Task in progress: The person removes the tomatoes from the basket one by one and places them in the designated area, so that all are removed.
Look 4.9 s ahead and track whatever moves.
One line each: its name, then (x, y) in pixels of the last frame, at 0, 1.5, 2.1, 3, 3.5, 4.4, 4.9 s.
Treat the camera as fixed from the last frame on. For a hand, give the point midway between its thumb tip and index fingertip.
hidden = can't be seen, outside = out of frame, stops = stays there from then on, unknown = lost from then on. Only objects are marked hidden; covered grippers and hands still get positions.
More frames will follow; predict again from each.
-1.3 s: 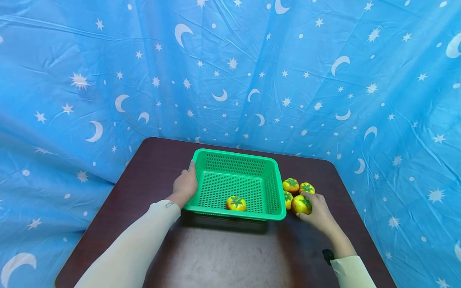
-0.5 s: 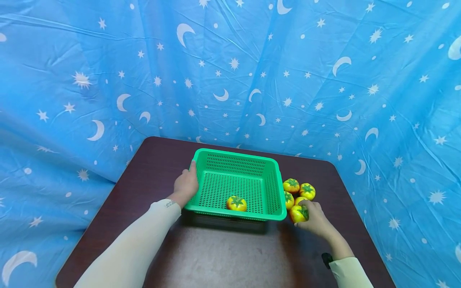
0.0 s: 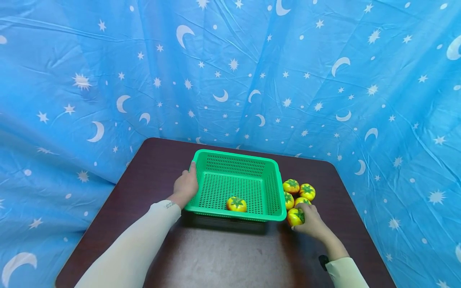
right hand: (289, 219) (285, 220) (285, 219) (285, 199) (267, 183) (235, 184) (227, 184)

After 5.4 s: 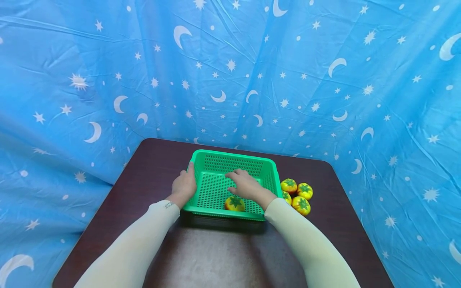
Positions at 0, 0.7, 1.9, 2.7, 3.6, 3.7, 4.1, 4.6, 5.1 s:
yellow-red tomato with green stem: (235, 205) (235, 205) (235, 205) (233, 204) (234, 203) (233, 202) (234, 198) (235, 194) (236, 191)
right hand: (221, 184) (214, 191) (211, 204) (221, 206) (225, 204) (224, 203) (225, 199) (225, 195) (227, 191)

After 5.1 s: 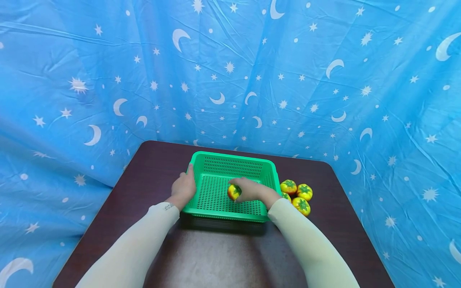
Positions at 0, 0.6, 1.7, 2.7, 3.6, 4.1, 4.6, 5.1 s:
yellow-red tomato with green stem: (236, 192) (244, 189) (264, 186) (287, 186) (303, 192) (306, 199) (309, 203) (308, 206)
right hand: (226, 193) (234, 189) (257, 185) (280, 184) (295, 192) (300, 198) (302, 203) (303, 207)

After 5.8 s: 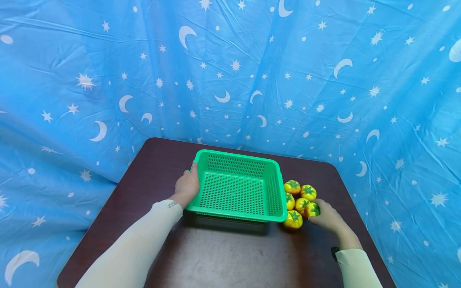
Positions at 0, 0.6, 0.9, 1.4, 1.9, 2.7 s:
yellow-red tomato with green stem: (313, 210) (313, 215) (314, 217) (312, 220) stops
right hand: (307, 212) (308, 216) (308, 218) (307, 222) stops

